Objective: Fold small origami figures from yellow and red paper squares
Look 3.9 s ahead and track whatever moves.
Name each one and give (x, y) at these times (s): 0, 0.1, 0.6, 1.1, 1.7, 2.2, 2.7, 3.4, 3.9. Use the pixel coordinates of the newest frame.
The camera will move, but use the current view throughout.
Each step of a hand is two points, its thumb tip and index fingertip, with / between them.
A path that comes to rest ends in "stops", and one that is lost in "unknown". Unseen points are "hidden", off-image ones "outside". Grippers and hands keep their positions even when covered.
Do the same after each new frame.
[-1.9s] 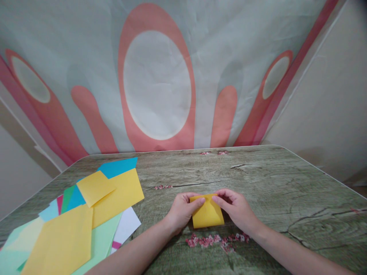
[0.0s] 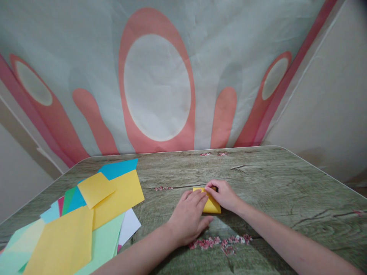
left hand: (214, 219)/(212, 200) (216, 223)/(212, 199) (217, 232)/(212, 203) (219, 240)/(211, 209) (218, 238)/(208, 212) (218, 239)/(205, 216) (220, 240)/(205, 215) (205, 227)/(205, 226) (205, 223)/(205, 217)
right hand: (207, 188)/(206, 191) (207, 188)/(205, 192) (207, 189)/(206, 192) (208, 186)/(207, 189) (208, 185)/(207, 187) (208, 185)/(207, 187) (208, 185)/(207, 187) (212, 189)/(205, 189) (207, 215)/(200, 209)

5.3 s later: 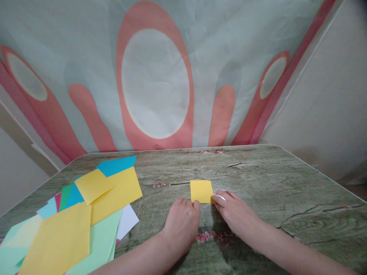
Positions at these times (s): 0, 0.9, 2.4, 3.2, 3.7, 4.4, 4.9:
left hand: (193, 212)/(194, 212) (200, 205)/(195, 185) (207, 222)/(202, 200) (205, 219)/(202, 202) (206, 219)/(201, 205) (208, 222)/(205, 201) (208, 222)/(205, 201)
right hand: (215, 207)/(213, 206) (213, 206)/(211, 206) (213, 204)/(208, 202) (213, 201)/(209, 203) (211, 197)/(212, 200) (209, 194)/(213, 197) (209, 194)/(214, 197)

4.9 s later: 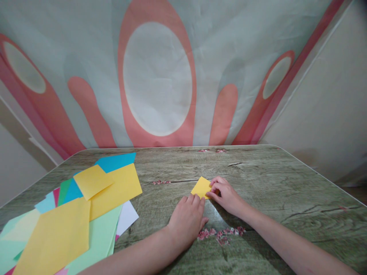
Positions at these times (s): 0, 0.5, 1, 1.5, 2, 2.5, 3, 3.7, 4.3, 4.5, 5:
left hand: (207, 220)/(205, 200) (207, 219)/(204, 199) (208, 221)/(204, 200) (209, 221)/(204, 200) (204, 216)/(201, 204) (196, 209)/(198, 207) (194, 202)/(196, 202) (195, 201)/(196, 202) (201, 204)/(199, 205) (200, 199)/(199, 201) (198, 195)/(197, 198)
right hand: (209, 193)/(213, 196) (208, 194)/(213, 196) (208, 193)/(211, 192) (208, 195)/(210, 183) (216, 194)/(217, 178) (211, 205)/(203, 202) (213, 206)/(203, 201) (210, 207)/(202, 202) (219, 208)/(203, 202) (222, 207)/(203, 201) (225, 207)/(203, 201)

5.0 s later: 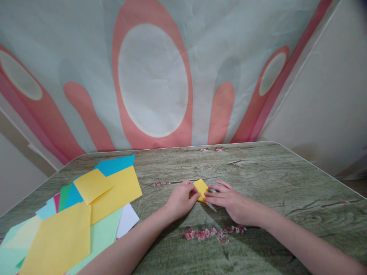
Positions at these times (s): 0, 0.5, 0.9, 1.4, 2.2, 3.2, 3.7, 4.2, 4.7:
left hand: (198, 195)/(197, 198) (198, 198)/(202, 196) (204, 221)/(203, 199) (205, 223)/(203, 199) (204, 224)/(203, 201) (203, 217)/(203, 197) (201, 209)/(203, 211) (201, 207)/(202, 210) (201, 199)/(201, 202)
right hand: (225, 206)/(203, 201) (224, 213)/(203, 203) (225, 212)/(203, 203) (228, 215)/(205, 203) (228, 215)/(204, 204) (227, 210)/(205, 201) (209, 201)/(205, 201) stops

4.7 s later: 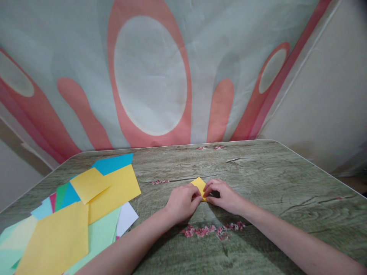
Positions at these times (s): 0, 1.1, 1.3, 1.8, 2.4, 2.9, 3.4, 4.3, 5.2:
left hand: (200, 197)/(200, 200) (200, 196)/(199, 192) (199, 197)/(199, 189) (201, 197)/(199, 192) (202, 197)/(198, 194) (201, 197)/(198, 192) (202, 198)/(198, 192) (191, 196)/(187, 183) (202, 213)/(204, 202)
right hand: (206, 199)/(205, 198) (220, 202)/(203, 201) (222, 203)/(203, 201) (224, 203)/(203, 201) (224, 205)/(204, 202) (220, 205)/(203, 204) (220, 205)/(203, 204) (222, 207)/(204, 203) (206, 196)/(204, 191)

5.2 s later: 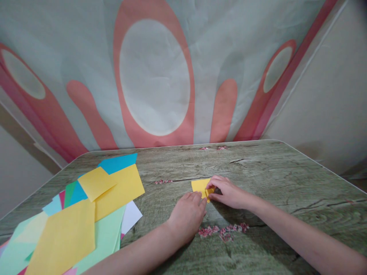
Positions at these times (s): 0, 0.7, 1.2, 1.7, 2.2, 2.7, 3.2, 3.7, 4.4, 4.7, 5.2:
left hand: (205, 213)/(208, 202) (205, 212)/(208, 202) (203, 215)/(208, 203) (204, 214)/(209, 203) (209, 217)/(209, 201) (210, 218)/(210, 201) (213, 220)/(209, 201) (213, 220)/(209, 202) (212, 220)/(209, 202) (214, 220)/(209, 200) (207, 205)/(204, 202)
right hand: (210, 196)/(208, 191) (208, 191)/(209, 192) (208, 192)/(210, 191) (208, 191)/(210, 192) (208, 191)/(209, 191) (208, 191)/(209, 191) (208, 193)/(207, 181) (212, 190)/(214, 171) (211, 200)/(202, 198) (213, 197)/(204, 193) (214, 195)/(204, 192)

